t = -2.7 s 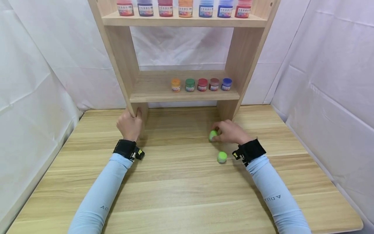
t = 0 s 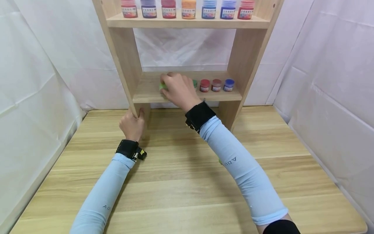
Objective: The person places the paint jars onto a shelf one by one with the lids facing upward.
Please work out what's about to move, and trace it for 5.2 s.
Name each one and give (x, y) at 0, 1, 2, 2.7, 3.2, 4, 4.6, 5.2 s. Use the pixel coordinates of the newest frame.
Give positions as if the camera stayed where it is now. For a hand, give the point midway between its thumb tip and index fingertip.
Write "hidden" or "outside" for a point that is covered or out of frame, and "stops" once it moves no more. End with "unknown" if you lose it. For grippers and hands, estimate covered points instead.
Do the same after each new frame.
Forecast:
small paint jar with lime green lid: (224, 158) (224, 158) (224, 158) (224, 158) (223, 158) (220, 144) (220, 138) (220, 138)
right hand: (161, 87) (163, 85) (186, 109) (211, 145) (222, 158) (220, 145) (219, 137) (219, 139)

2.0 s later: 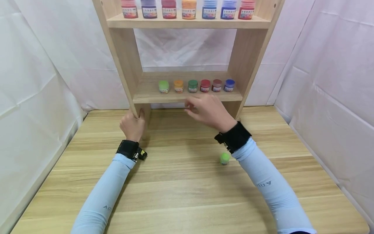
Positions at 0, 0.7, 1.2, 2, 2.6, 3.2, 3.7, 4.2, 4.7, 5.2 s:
small paint jar with lime green lid: (225, 159) (225, 159) (224, 158) (221, 144) (221, 138) (221, 139) (220, 137) (216, 131) (192, 116) (168, 102)
right hand: (186, 109) (212, 145) (223, 158) (221, 145) (219, 138) (219, 139) (218, 138) (214, 130) (190, 117) (164, 103)

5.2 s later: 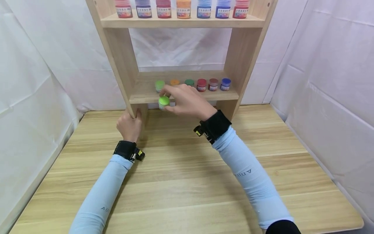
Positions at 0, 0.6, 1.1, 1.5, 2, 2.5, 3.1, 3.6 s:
small paint jar with lime green lid: (164, 102) (150, 94) (147, 93) (146, 89) stops
right hand: (161, 102) (147, 94) (146, 89) (146, 87) (143, 85) (145, 85) (147, 99) (174, 127)

